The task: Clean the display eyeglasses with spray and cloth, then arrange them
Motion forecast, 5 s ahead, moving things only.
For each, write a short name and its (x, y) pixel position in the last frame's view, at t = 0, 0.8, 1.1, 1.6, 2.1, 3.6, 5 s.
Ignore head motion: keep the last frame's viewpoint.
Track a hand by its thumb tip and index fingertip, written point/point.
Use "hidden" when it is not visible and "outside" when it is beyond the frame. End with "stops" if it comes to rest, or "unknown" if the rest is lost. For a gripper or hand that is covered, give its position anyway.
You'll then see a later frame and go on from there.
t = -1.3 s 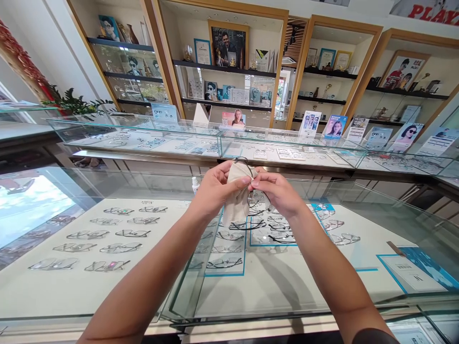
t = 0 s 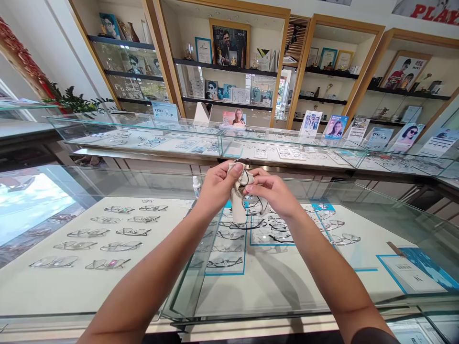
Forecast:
round thin-rimmed eyeglasses: (248, 188) (251, 183) (251, 182) (247, 183) (245, 183) (247, 185) (257, 167)
beige cleaning cloth: (237, 193) (243, 190) (243, 189) (240, 191) (237, 188) (241, 193) (255, 201)
left hand: (244, 166)/(241, 179) (247, 168)/(247, 173) (255, 175)/(248, 169) (245, 165)/(243, 171) (247, 170)/(237, 171) (249, 169)/(240, 172) (262, 179)/(261, 193)
right hand: (243, 188)/(246, 194) (250, 182)/(251, 188) (251, 180)/(252, 188) (245, 185)/(249, 192) (243, 186)/(246, 193) (242, 186)/(246, 194) (261, 169)/(262, 173)

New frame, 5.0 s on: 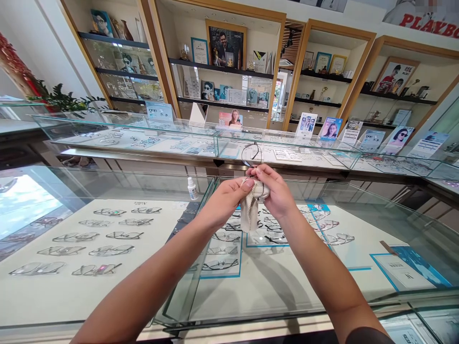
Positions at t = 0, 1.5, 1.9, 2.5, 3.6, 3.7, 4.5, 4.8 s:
round thin-rimmed eyeglasses: (252, 168) (249, 167) (247, 165) (254, 167) (253, 167) (254, 166) (254, 174) (268, 183)
beige cleaning cloth: (250, 202) (241, 197) (244, 197) (246, 203) (242, 201) (240, 201) (240, 208) (221, 223)
left hand: (257, 180)/(256, 194) (249, 173)/(242, 180) (251, 176)/(248, 177) (254, 177)/(256, 183) (253, 176)/(250, 186) (252, 175)/(251, 187) (241, 181)/(243, 196) (202, 196)/(211, 202)
right hand: (255, 170)/(257, 174) (237, 187)/(243, 172) (248, 178)/(247, 169) (251, 173)/(248, 173) (252, 172)/(252, 174) (253, 171)/(254, 174) (255, 177)/(255, 179) (273, 185)/(272, 186)

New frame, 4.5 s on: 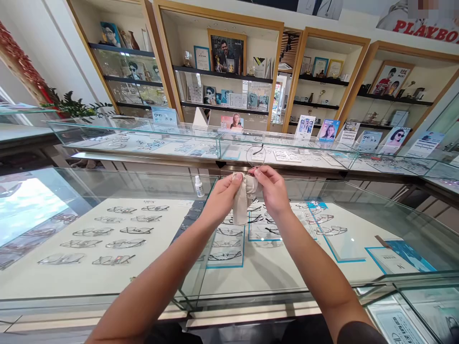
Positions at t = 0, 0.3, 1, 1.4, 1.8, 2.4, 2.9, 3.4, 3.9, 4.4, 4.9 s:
round thin-rimmed eyeglasses: (255, 168) (266, 177) (275, 180) (276, 180) (267, 181) (266, 174) (257, 152) (248, 147) (248, 148) (249, 149) (254, 149)
beige cleaning cloth: (243, 198) (227, 212) (180, 225) (223, 242) stops
left hand: (244, 174)/(245, 188) (212, 187)/(219, 194) (176, 214)/(182, 221) (255, 262)/(253, 243) (250, 194)/(249, 178) (258, 177)/(253, 154) (244, 164)/(234, 147) (236, 157)/(226, 142) (241, 158)/(227, 141) (244, 159)/(224, 141) (244, 157)/(231, 143)
right hand: (255, 171)/(256, 173) (270, 177)/(270, 179) (279, 181)/(278, 182) (278, 180)/(278, 183) (275, 178)/(278, 182) (271, 170)/(275, 176) (287, 150)/(284, 147) (264, 162)/(271, 144) (264, 161)/(272, 144) (262, 160)/(270, 144) (264, 159)/(275, 143)

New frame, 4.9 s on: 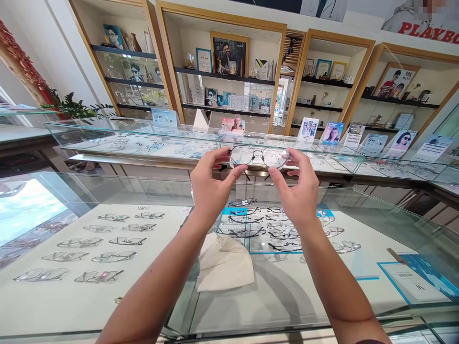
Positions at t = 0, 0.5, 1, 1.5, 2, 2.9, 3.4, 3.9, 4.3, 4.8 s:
round thin-rimmed eyeglasses: (258, 157) (257, 158) (256, 157) (257, 158) (255, 159) (252, 156) (255, 159) (256, 162) (258, 180) (257, 186)
left hand: (246, 166)/(231, 150) (249, 169)/(230, 154) (247, 167)/(228, 150) (247, 167)/(229, 152) (247, 167)/(228, 151) (243, 167)/(224, 146) (246, 169)/(229, 148) (247, 171)/(233, 147) (255, 182)/(251, 156) (257, 188)/(251, 157)
right hand: (271, 170)/(283, 150) (273, 169)/(281, 152) (272, 170)/(282, 152) (271, 171)/(282, 153) (270, 171)/(279, 155) (267, 171)/(277, 154) (286, 163)/(279, 162) (289, 164)/(285, 158) (269, 178)/(267, 181) (263, 186)/(264, 187)

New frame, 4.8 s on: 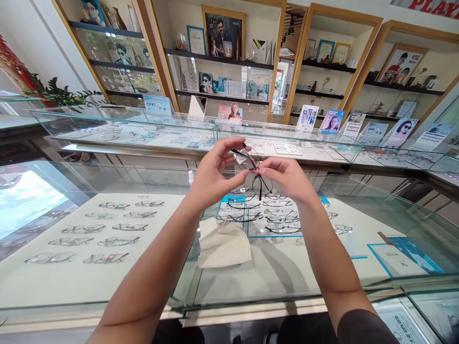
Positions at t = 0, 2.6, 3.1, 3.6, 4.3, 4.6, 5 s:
black-framed eyeglasses: hidden hidden (250, 215) (244, 202) (248, 196) (247, 194) (245, 191)
left hand: (251, 172)/(245, 140) (243, 228)/(243, 232) (245, 215)/(244, 213) (246, 202)/(244, 206) (248, 196)/(247, 199) (245, 193)/(244, 197) (240, 192)/(239, 195)

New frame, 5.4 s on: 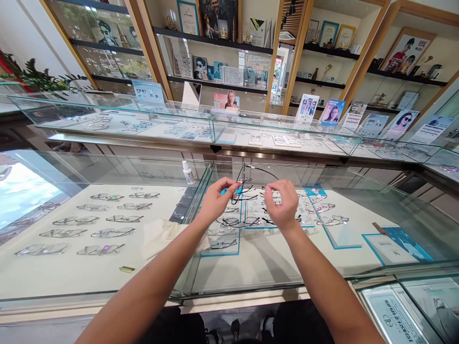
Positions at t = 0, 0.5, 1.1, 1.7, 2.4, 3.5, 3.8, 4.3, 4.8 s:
small white spray bottle: (188, 173) (188, 173) (188, 173) (188, 173) (188, 173) (212, 180) (220, 189) (232, 192) (238, 195)
black-framed eyeglasses: (243, 183) (255, 194) (246, 191) (243, 189) (255, 190) (263, 185) (251, 194) (244, 197) (257, 186)
left hand: (240, 184)/(239, 188) (252, 196)/(251, 198) (234, 179)/(232, 182) (243, 187)/(241, 190) (221, 176)/(213, 172) (197, 156)/(217, 184) (218, 170)/(229, 191) (233, 183)/(235, 197) (243, 192)/(237, 205)
right hand: (267, 187)/(265, 188) (256, 187)/(258, 180) (262, 186)/(264, 177) (244, 198)/(245, 186) (251, 195)/(246, 190) (261, 184)/(256, 187) (248, 194)/(244, 199) (242, 199)/(238, 206) (258, 185)/(252, 189)

